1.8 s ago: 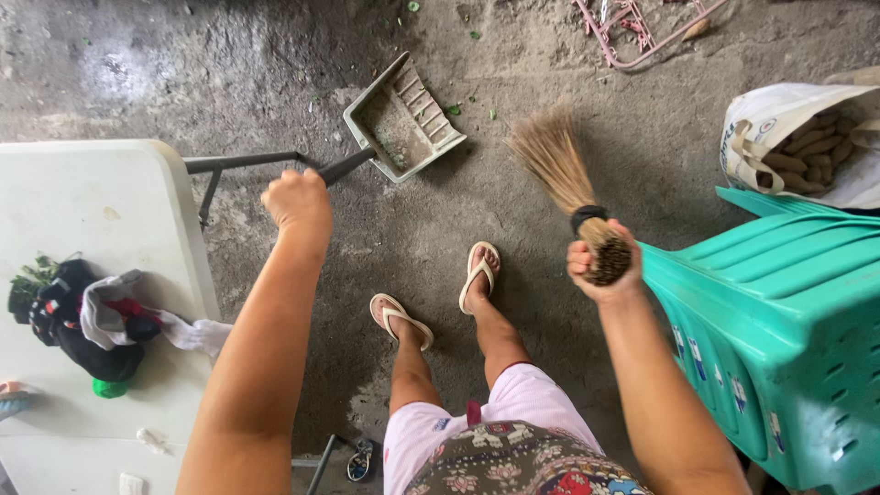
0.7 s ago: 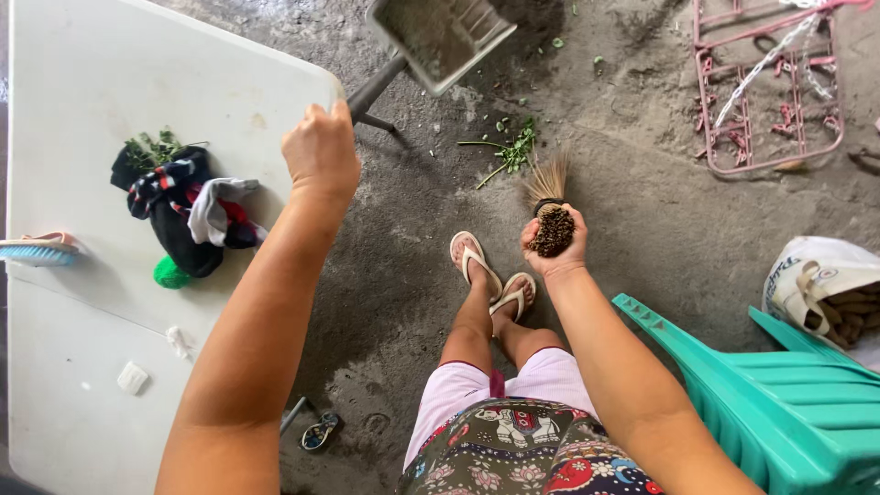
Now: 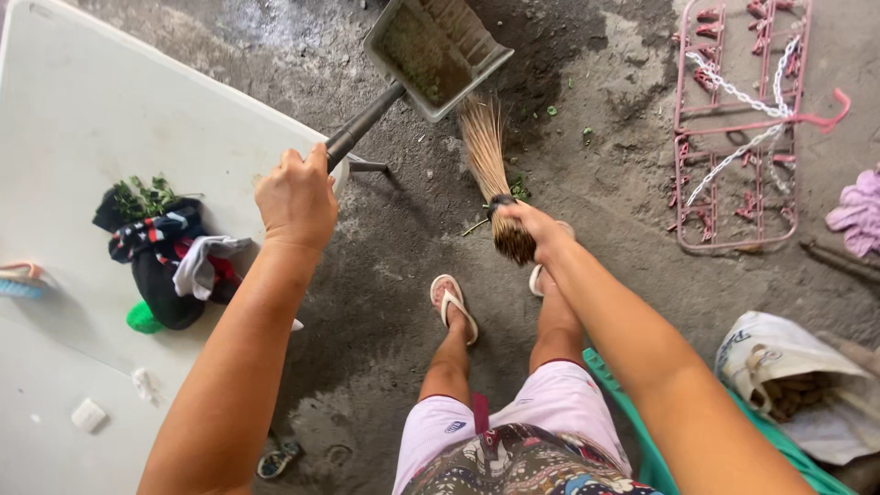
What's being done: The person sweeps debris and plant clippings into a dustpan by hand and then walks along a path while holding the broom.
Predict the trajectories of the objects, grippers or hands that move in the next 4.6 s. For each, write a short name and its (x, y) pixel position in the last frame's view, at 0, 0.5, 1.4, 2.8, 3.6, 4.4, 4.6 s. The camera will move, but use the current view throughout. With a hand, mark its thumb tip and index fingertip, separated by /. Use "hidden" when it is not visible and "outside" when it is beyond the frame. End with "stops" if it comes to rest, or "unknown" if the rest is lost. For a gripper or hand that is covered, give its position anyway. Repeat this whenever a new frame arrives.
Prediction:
stick broom with black band: (494, 179) (555, 199) (579, 108) (605, 91) (623, 90) outside outside
long-handled gray dustpan: (435, 52) (415, 64) (425, 58) (496, 53) (537, 40) (529, 64) (524, 68)
green plant clippings: (512, 190) (541, 151) (563, 59) outside stops
left hand: (331, 181)/(320, 154) (351, 213)/(335, 191) (386, 206)/(366, 184) (497, 114)/(496, 117) (565, 84)/(558, 79) (579, 95)/(561, 97) (570, 88)/(553, 94)
right hand: (500, 213)/(493, 213) (590, 194)/(594, 205) (637, 122)/(623, 139) (642, 133)/(624, 141) (688, 123)/(673, 107) outside (625, 25)/(604, 38)

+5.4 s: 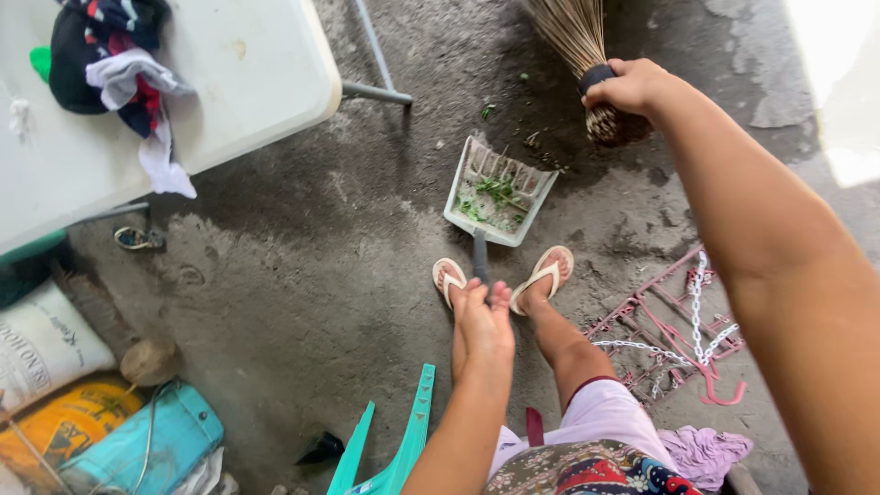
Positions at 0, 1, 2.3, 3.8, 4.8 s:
stick broom with black band: (586, 58) (555, 284) (489, 192) (496, 337) (537, 215)
long-handled gray dustpan: (498, 193) (455, 224) (395, 239) (434, 148) (676, 7)
green plant clippings: (495, 195) (448, 221) (394, 236) (443, 138) (615, 29)
left hand: (481, 287)/(475, 280) (461, 273)/(458, 256) (382, 288)/(379, 272) (361, 271)/(369, 247) (496, 180)/(497, 154)
right hand: (588, 114)/(602, 80) (536, 342)/(537, 324) (493, 247)/(505, 233) (505, 377)/(493, 371) (556, 227)/(550, 232)

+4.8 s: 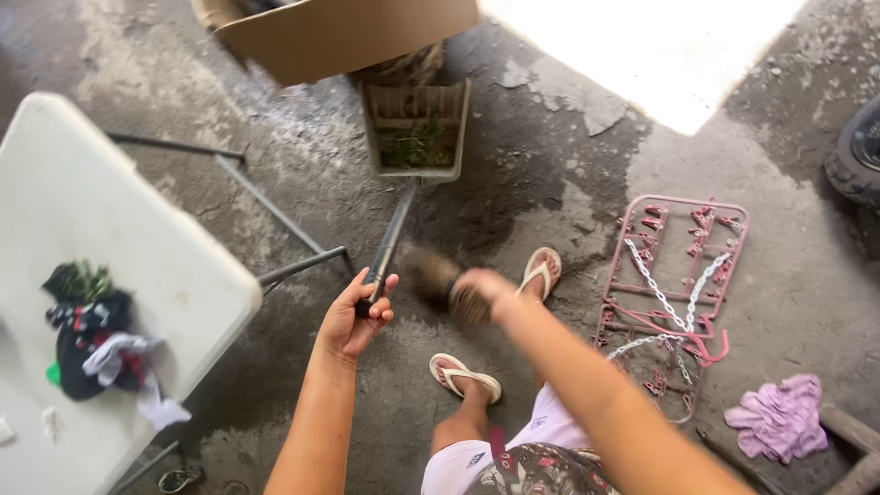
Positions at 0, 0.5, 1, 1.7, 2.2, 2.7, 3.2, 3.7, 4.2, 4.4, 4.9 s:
stick broom with black band: (443, 285) (583, 234) (663, 97) outside outside outside outside outside outside outside outside
long-handled gray dustpan: (415, 131) (474, 121) outside outside outside outside outside outside outside outside outside
green plant clippings: (413, 147) (471, 141) outside outside outside outside outside outside outside outside outside
left hand: (368, 285)/(372, 265) (494, 282)/(473, 257) (582, 114)/(559, 88) outside outside outside outside outside outside outside outside
right hand: (461, 286)/(461, 291) (622, 248)/(612, 258) (672, 136)/(670, 126) outside outside outside outside outside outside outside outside

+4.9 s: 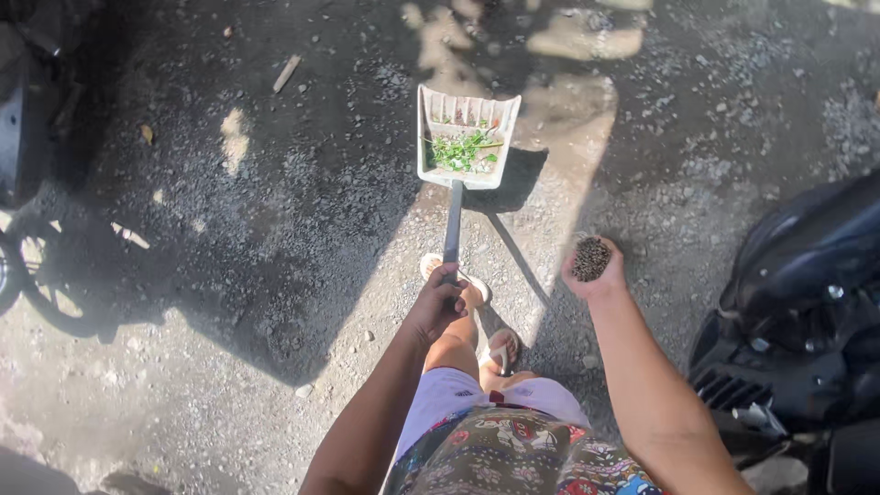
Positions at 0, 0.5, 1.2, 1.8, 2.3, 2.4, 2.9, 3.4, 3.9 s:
stick broom with black band: (591, 257) (435, 70) outside (116, 109) (153, 9) (109, 50) (91, 4) outside outside
long-handled gray dustpan: (465, 138) (358, 135) (348, 97) (356, 94) stops
green plant clippings: (461, 150) (359, 149) (350, 113) (356, 112) stops
short flat wooden stick: (286, 73) (286, 73) (286, 73) (286, 73) outside outside outside stops
left hand: (457, 291)/(455, 266) (360, 227)/(358, 211) (298, 51)/(311, 62) (145, 136)/(166, 135) (104, 155)/(119, 154) (60, 122)/(72, 121) outside outside outside
right hand: (598, 237)/(588, 245) (460, 82)/(446, 105) outside (122, 89)/(128, 106) (157, 35)/(166, 47) (125, 67)/(132, 80) outside/(122, 10) outside outside

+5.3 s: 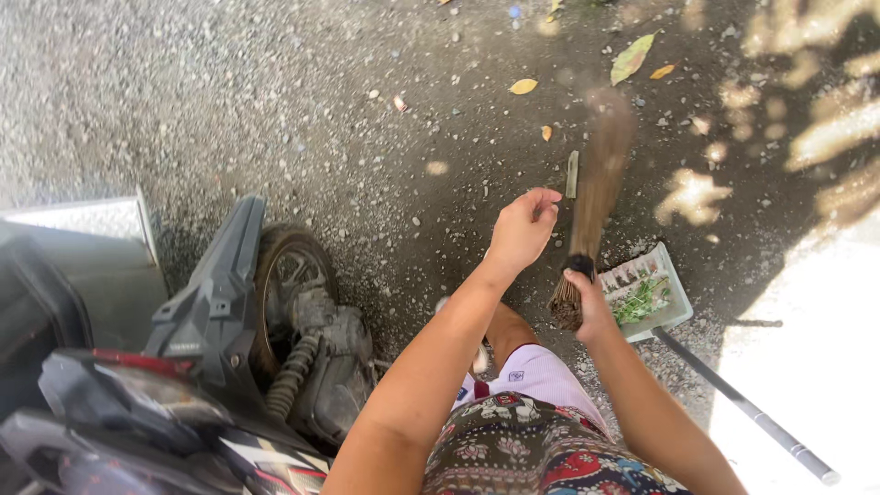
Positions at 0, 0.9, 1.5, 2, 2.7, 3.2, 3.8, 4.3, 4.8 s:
stick broom with black band: (588, 227) (471, 33) (502, 90) (729, 186) (744, 151) (878, 54) outside outside outside
short flat wooden stick: (572, 175) outside outside outside stops
left hand: (552, 210)/(553, 199) (511, 53)/(519, 44) (586, 59)/(593, 55) (739, 94)/(741, 91) (821, 70)/(815, 69) outside outside (872, 37)/(843, 58) (799, 194)/(769, 217)
right hand: (566, 271)/(567, 262) (495, 101)/(480, 107) (507, 159)/(490, 164) (674, 186)/(660, 204) (697, 154)/(693, 169) (850, 91)/(832, 94) outside outside outside

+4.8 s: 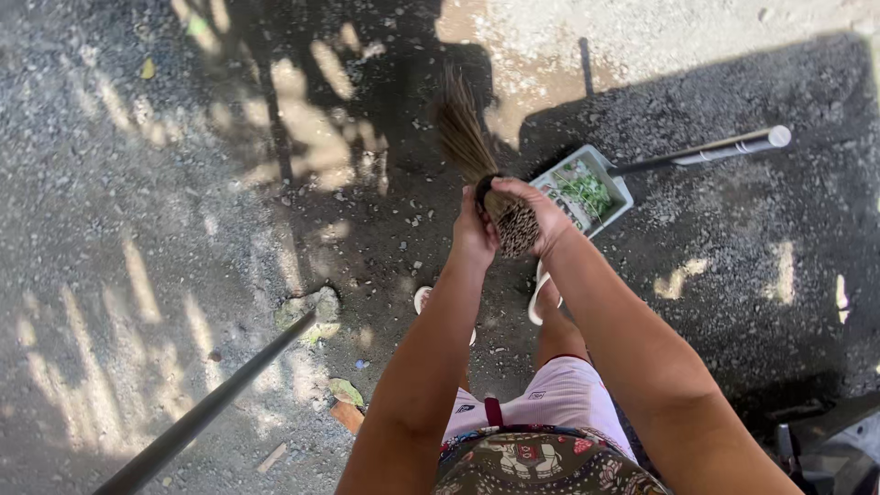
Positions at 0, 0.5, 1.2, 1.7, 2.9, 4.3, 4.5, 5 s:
stick broom with black band: (481, 168) (723, 97) (771, 56) outside outside (30, 84) (23, 40) outside
long-handled gray dustpan: (580, 194) (580, 194) (558, 180) (420, 90) (227, 34) (142, 141) (133, 139) (163, 132)
green plant clippings: (586, 193) (586, 193) (567, 175) (428, 98) (237, 48) (139, 155) (138, 145) (161, 141)
small yellow-green leaf: (147, 69) (147, 69) (147, 69) (147, 69) (147, 69) (113, 98) (157, 137) (180, 128)
left hand: (468, 191)/(490, 197) (673, 144)/(684, 137) (734, 151)/(723, 143) (514, 176)/(517, 175) (178, 48)/(185, 61) (17, 113)/(27, 113) outside/(9, 92) (46, 164)/(58, 170)
right hand: (497, 182)/(490, 196) (762, 94)/(727, 111) (823, 54)/(784, 74) outside/(550, 26) outside (20, 78)/(73, 87) (17, 45)/(74, 53) outside

